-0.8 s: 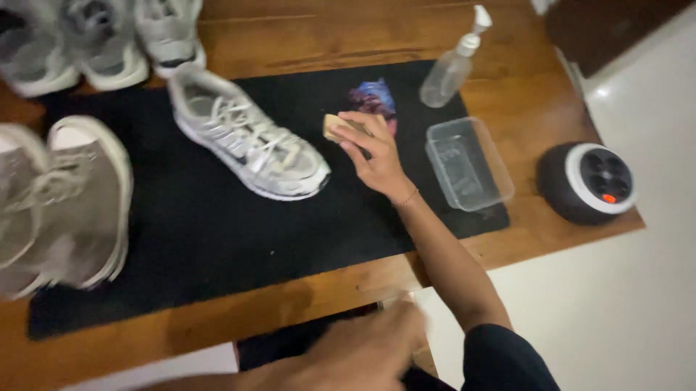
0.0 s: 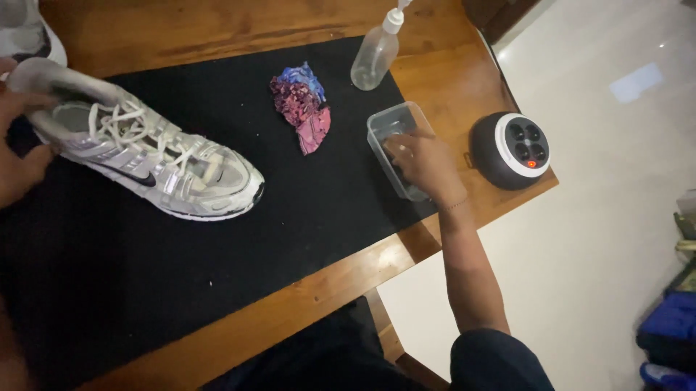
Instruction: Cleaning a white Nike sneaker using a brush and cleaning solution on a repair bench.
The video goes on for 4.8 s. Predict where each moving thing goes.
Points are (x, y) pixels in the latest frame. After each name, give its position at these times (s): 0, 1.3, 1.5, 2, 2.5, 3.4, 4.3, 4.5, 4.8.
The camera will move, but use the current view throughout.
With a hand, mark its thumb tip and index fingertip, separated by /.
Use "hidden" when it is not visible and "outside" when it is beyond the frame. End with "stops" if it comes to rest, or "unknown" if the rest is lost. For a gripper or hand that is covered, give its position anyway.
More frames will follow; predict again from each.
white Nike sneaker with black swoosh: (139, 147) (188, 152) (185, 147) (188, 148) (196, 147) (198, 151) stops
small wooden shoe brush: (396, 151) (207, 174) (198, 218) (203, 219) (232, 182) (223, 215) (225, 221) (229, 193) (230, 201)
left hand: (55, 149)/(52, 112) (146, 200)/(150, 201) (141, 203)/(148, 199) (138, 204)/(145, 194) (147, 203)/(150, 191) stops
right hand: (392, 146)/(388, 143) (219, 220)/(198, 212) (216, 232)/(195, 237) (228, 240)/(198, 241) (252, 227)/(223, 227) (244, 229)/(213, 238) (253, 203)/(225, 200) (253, 197)/(226, 199) (257, 231)/(220, 234)

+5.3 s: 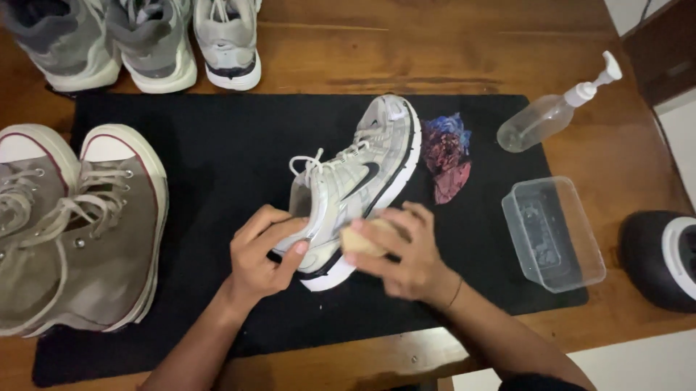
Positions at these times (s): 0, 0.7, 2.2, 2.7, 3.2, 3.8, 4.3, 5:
white Nike sneaker with black swoosh: (352, 189) (354, 192) (375, 203) (375, 203) (375, 203) (372, 187) (365, 191) (361, 181)
small wooden shoe brush: (365, 239) (364, 245) (417, 230) (416, 223) (418, 215) (404, 210) (385, 230) (354, 236)
right hand: (384, 299)/(341, 272) (375, 263)/(352, 254) (423, 248)/(407, 232) (428, 243)/(410, 225) (431, 238)/(414, 220) (390, 242)/(384, 230) (404, 288)/(362, 252) (362, 259)/(347, 248)

